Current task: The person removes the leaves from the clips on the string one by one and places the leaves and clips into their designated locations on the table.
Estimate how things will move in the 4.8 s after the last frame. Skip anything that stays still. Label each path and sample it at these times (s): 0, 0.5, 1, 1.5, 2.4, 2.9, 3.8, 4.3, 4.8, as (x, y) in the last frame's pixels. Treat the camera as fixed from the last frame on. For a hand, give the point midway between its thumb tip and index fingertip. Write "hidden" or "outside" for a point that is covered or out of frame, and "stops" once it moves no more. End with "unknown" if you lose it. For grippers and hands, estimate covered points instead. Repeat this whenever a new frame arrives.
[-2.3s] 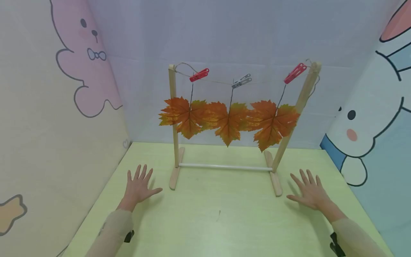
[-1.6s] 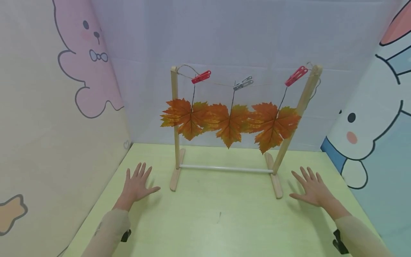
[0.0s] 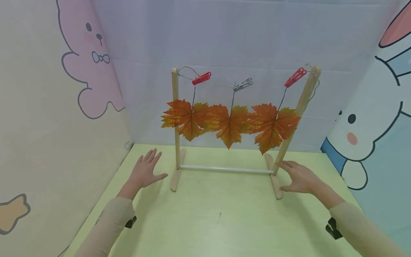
left hand: (162, 164) (167, 159) (171, 153) (174, 146) (181, 135) (186, 129) (190, 115) (193, 104) (195, 97)
right hand: (278, 176) (271, 172) (266, 166) (262, 161) (256, 144) (254, 135) (242, 129) (237, 128) (229, 125)

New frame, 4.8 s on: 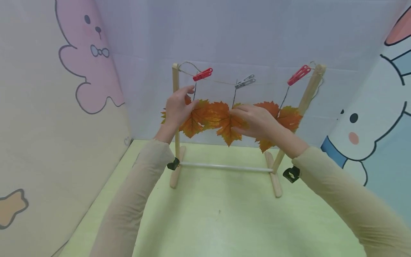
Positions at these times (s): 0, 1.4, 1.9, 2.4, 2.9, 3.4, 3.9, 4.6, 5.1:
orange maple leaf: (193, 116) (193, 117) (193, 117) (192, 117) (193, 117) (192, 116) (193, 117) (187, 120) (185, 123)
left hand: (196, 93) (194, 93) (194, 93) (194, 93) (194, 93) (195, 94) (194, 94) (191, 97) (189, 100)
right hand: (230, 123) (207, 86) (207, 74) (206, 73) (205, 73) (205, 75) (205, 78) (208, 73) (210, 71)

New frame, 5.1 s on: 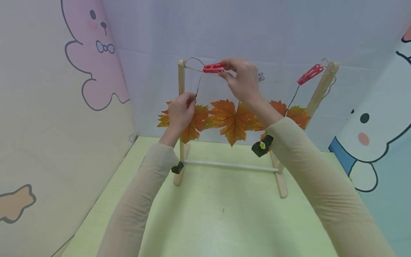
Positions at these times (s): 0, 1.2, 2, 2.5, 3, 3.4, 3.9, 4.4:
orange maple leaf: (191, 121) (178, 136) (169, 146) (162, 156) (158, 166) (156, 175) (155, 180) (152, 185)
red clothespin: (214, 69) (232, 102) (245, 123) (253, 139) (257, 154) (260, 163) (261, 169) (262, 174)
left hand: (195, 98) (182, 114) (174, 124) (168, 133) (164, 143) (163, 150) (162, 156) (161, 162)
right hand: (217, 68) (238, 103) (250, 125) (257, 140) (261, 155) (263, 164) (264, 170) (266, 176)

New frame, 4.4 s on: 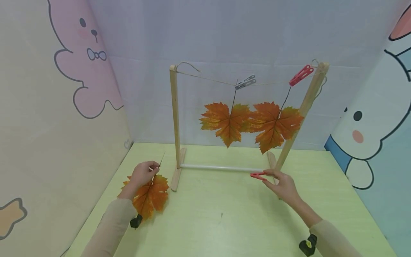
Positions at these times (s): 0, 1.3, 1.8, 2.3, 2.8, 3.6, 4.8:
orange maple leaf: (148, 192) (150, 199) stops
red clothespin: (259, 176) (261, 185) (262, 188) (262, 191) stops
left hand: (158, 168) (157, 176) (157, 177) (158, 180) (160, 182) stops
right hand: (263, 177) (265, 187) (266, 190) (266, 193) stops

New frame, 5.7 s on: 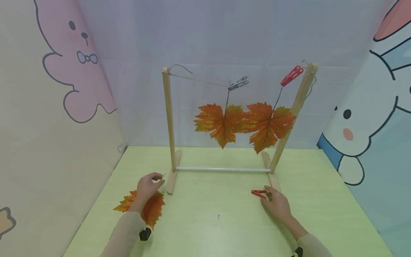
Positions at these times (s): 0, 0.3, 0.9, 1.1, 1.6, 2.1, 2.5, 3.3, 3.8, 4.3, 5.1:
left hand: (162, 179) (167, 177) (177, 166) (181, 162) (188, 148) (194, 136) (200, 130) (214, 111) (218, 102) (225, 100) (227, 105)
right hand: (262, 193) (262, 191) (265, 180) (264, 175) (262, 163) (260, 151) (258, 141) (253, 113) (247, 97) (248, 86) (247, 81)

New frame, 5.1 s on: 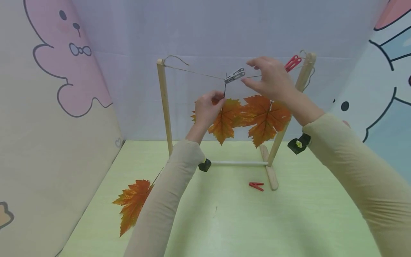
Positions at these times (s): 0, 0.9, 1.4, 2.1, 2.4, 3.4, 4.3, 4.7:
orange maple leaf: (222, 118) (221, 119) (218, 121) (211, 125) (209, 129) (198, 140) (193, 152) (192, 159)
gray clothespin: (235, 76) (235, 77) (234, 79) (235, 80) (238, 76) (243, 74) (238, 105) (240, 119)
left hand: (224, 98) (224, 99) (222, 100) (216, 105) (213, 109) (201, 122) (196, 132) (195, 138)
right hand: (244, 72) (238, 73) (238, 76) (238, 77) (239, 74) (247, 72) (240, 105) (241, 120)

